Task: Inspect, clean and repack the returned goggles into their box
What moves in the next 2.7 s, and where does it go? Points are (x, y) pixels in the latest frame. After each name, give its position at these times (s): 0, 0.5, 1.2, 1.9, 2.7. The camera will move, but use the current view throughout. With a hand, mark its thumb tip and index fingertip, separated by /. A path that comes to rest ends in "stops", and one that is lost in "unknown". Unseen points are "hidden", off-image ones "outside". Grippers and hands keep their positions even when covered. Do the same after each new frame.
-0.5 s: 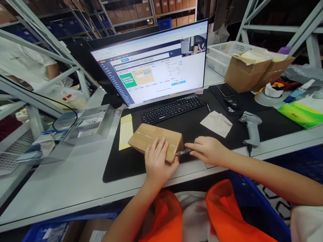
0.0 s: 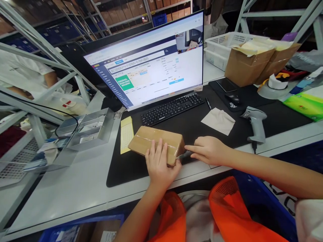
small taped cardboard box: (156, 145) (157, 146) (168, 144) (159, 143) (169, 146)
black utility knife: (185, 155) (201, 116) (185, 129) (165, 145) (180, 125)
left hand: (175, 157)/(168, 144) (176, 160)/(167, 145) (155, 166)/(153, 158) (158, 163)/(161, 157) (168, 135)/(174, 121)
right hand: (192, 155)/(186, 147) (203, 124)/(199, 118) unknown

